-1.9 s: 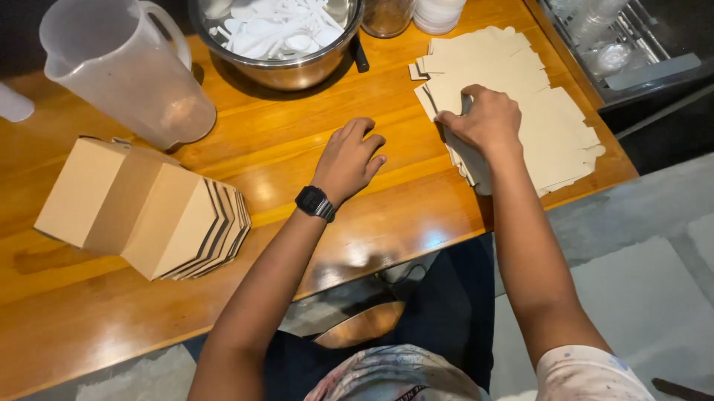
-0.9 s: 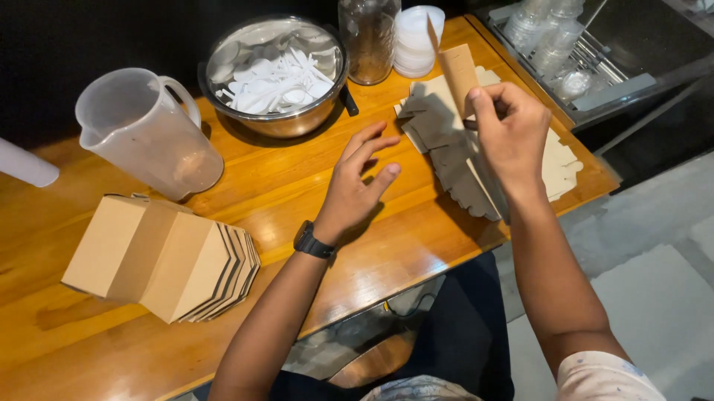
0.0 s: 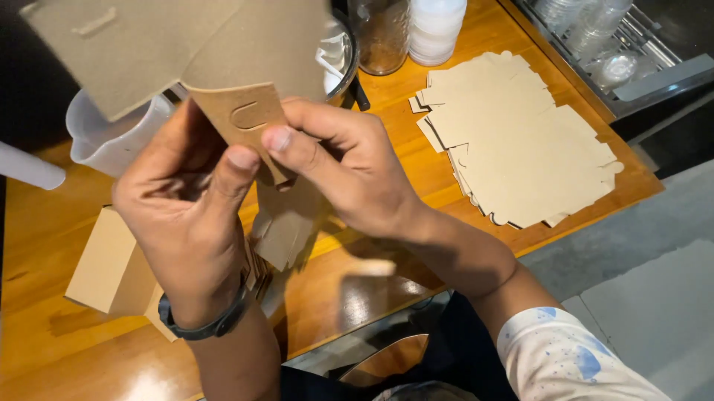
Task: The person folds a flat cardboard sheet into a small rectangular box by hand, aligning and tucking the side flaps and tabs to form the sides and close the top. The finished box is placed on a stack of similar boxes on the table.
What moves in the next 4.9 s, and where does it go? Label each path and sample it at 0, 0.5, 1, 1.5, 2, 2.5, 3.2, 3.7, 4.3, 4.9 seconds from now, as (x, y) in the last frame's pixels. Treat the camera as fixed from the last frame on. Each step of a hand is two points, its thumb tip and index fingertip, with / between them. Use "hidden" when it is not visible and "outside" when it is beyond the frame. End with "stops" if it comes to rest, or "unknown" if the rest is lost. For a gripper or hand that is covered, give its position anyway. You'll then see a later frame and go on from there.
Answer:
brown die-cut cardboard box sheet: (257, 111) (264, 119) (268, 117) (287, 141) (242, 156) (253, 131) (292, 186) (325, 238) (304, 216) (297, 198)
left hand: (252, 149)/(223, 77) (251, 135)/(237, 93) (247, 129)/(222, 84) (263, 128)/(230, 83) (185, 126)/(114, 32) (216, 114)/(210, 86) (237, 133)/(256, 144) (194, 116)/(214, 145) (178, 118)/(200, 144) (184, 126)/(134, 58)
right hand: (274, 138)/(253, 150) (264, 122)/(268, 116) (259, 106)/(231, 94) (267, 119)/(233, 89) (263, 165)/(233, 128) (257, 183)/(236, 162) (292, 111)/(290, 94) (391, 137)/(350, 110) (363, 100)/(344, 61) (348, 64)/outside

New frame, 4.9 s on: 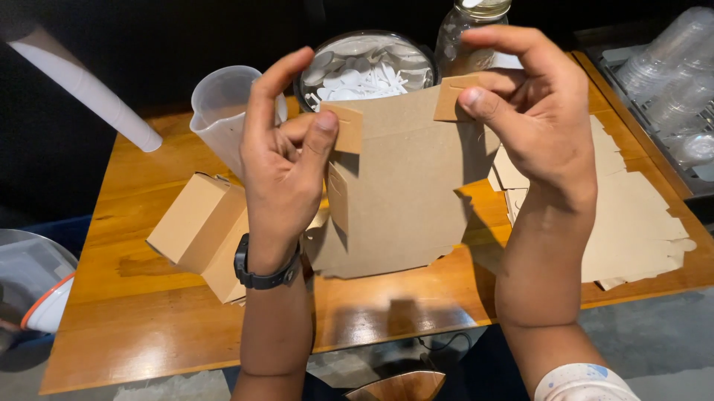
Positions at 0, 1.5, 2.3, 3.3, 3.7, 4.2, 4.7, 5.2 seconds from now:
brown die-cut cardboard box sheet: (399, 189) (405, 213) (391, 213) (382, 196) (371, 209) (379, 135) (394, 122) (383, 138)
left hand: (331, 113)/(306, 57) (339, 152)/(346, 135) (371, 157)/(410, 150) (378, 145)/(373, 127) (334, 146)/(324, 127) (306, 99)/(289, 74) (352, 129)/(377, 83) (336, 115)/(315, 105)
right hand: (462, 90)/(470, 38) (452, 136)/(452, 116) (409, 123)/(430, 154) (392, 144)/(394, 139) (447, 156)/(453, 153) (375, 148)/(365, 123) (368, 125)/(364, 89) (415, 94)/(439, 64)

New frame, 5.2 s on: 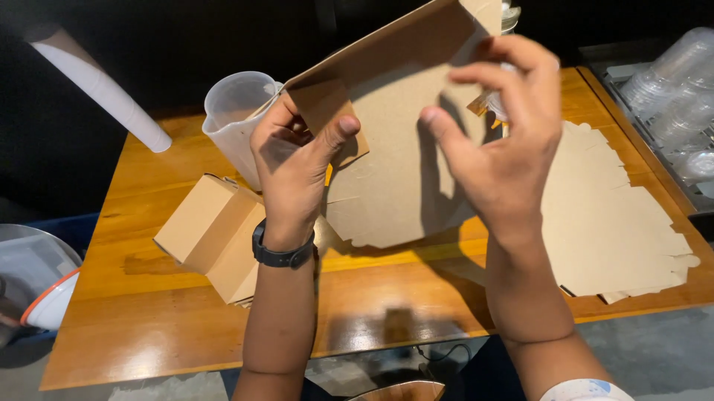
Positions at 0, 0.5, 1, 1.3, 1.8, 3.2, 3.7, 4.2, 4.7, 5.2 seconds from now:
brown die-cut cardboard box sheet: (396, 145) (413, 172) (403, 172) (411, 144) (417, 161) (384, 97) (419, 164) (414, 213) (417, 77) (354, 85)
left hand: (351, 121)/(330, 111) (359, 125)/(387, 117) (354, 121)/(370, 100) (373, 151)/(348, 110) (352, 161)/(329, 125) (328, 126)/(313, 97) (330, 157)/(326, 129) (313, 181)/(347, 166) (323, 131)/(306, 81) (305, 102)/(310, 73)
right hand: (428, 104)/(453, 76) (454, 88)/(495, 48) (418, 123)/(410, 85) (453, 90)/outside (462, 137)/(475, 107) (452, 123)/(452, 106) (443, 141)/(442, 124) (477, 157)/(442, 150) (466, 83)/(509, 9) (384, 159)/(379, 124)

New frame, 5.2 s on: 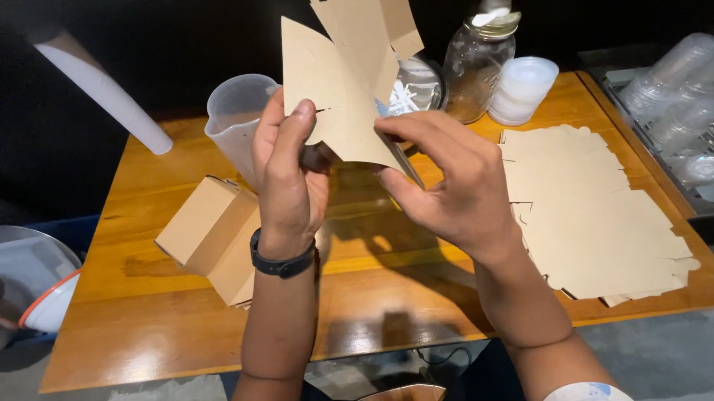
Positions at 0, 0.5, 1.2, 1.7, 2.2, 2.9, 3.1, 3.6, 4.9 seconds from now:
brown die-cut cardboard box sheet: (357, 89) (431, 90) (445, 105) (439, 107) (376, 117) (319, 96) (328, 93) (346, 97) (445, 150)
left hand: (309, 105)/(313, 78) (396, 134)/(371, 88) (405, 147)/(366, 64) (399, 141)/(402, 88) (317, 120)/(323, 120) (255, 154)/(261, 160) (252, 146)/(258, 151) (255, 133)/(261, 115) (440, 188)/(433, 124)
right hand: (386, 162)/(382, 128) (406, 131)/(419, 79) (429, 135)/(441, 83) (418, 136)/(435, 122) (440, 113)/(485, 79) (402, 144)/(419, 103) (397, 149)/(419, 101) (402, 151)/(430, 115) (452, 124)/(439, 65)

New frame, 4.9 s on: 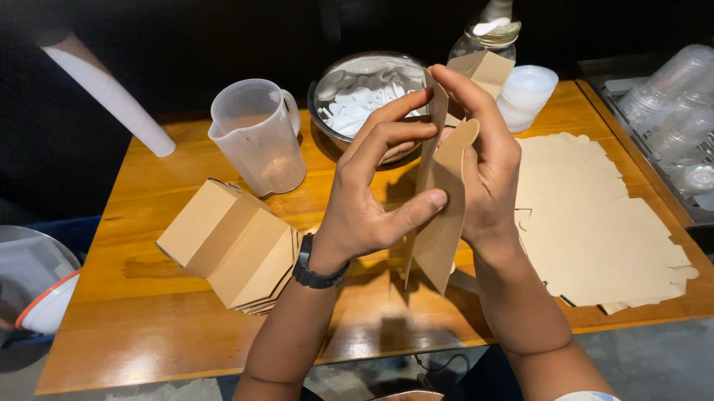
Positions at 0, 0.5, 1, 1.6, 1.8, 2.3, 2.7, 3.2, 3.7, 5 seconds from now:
brown die-cut cardboard box sheet: (446, 156) (440, 156) (432, 151) (387, 112) (389, 106) (396, 96) (399, 90) (408, 90) (377, 103) (399, 129)
left hand: (442, 193)/(435, 130) (440, 196)/(436, 129) (428, 194)/(440, 140) (393, 135)/(384, 120) (370, 140)/(386, 164) (401, 158)/(389, 151) (370, 139)/(393, 109) (352, 167)/(339, 125) (319, 111)/(329, 108) (332, 113)/(334, 150)
right hand: (453, 130)/(441, 72) (462, 127)/(435, 74) (437, 127)/(437, 72) (414, 177)/(416, 162) (387, 190)/(384, 163) (404, 158)/(396, 105) (408, 146)/(420, 152) (402, 150)/(404, 91) (361, 185)/(360, 120) (558, 38)/(550, 29)

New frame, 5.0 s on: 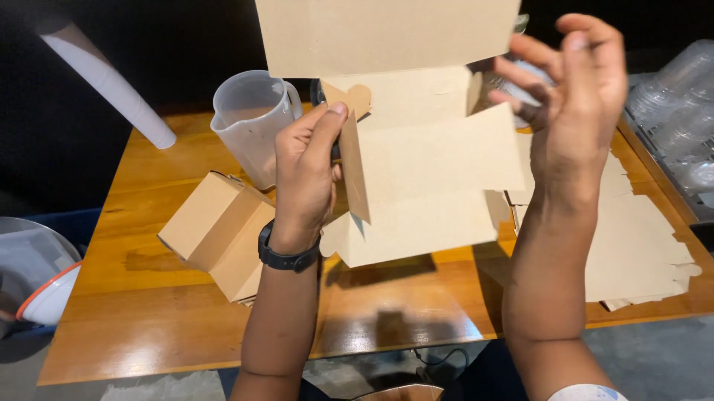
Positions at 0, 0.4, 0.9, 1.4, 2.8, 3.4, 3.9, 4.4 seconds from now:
brown die-cut cardboard box sheet: (407, 123) (364, 105) (405, 115) (431, 175) (378, 125) (355, 120) (405, 126) (401, 171)
left hand: (339, 106)/(340, 144) (309, 95)/(321, 135) (394, 119)/(337, 82) (448, 209)/(442, 140) (415, 144)/(415, 133) (405, 144)/(425, 135) (402, 133)/(406, 134) (399, 129)/(395, 125)
right hand: (573, 30)/(564, 22) (385, 255)/(391, 146) (488, 120)/(478, 108) (473, 138)/(488, 107) (423, 130)/(441, 100) (436, 142)/(450, 87) (429, 123)/(461, 96) (430, 109)/(479, 84)

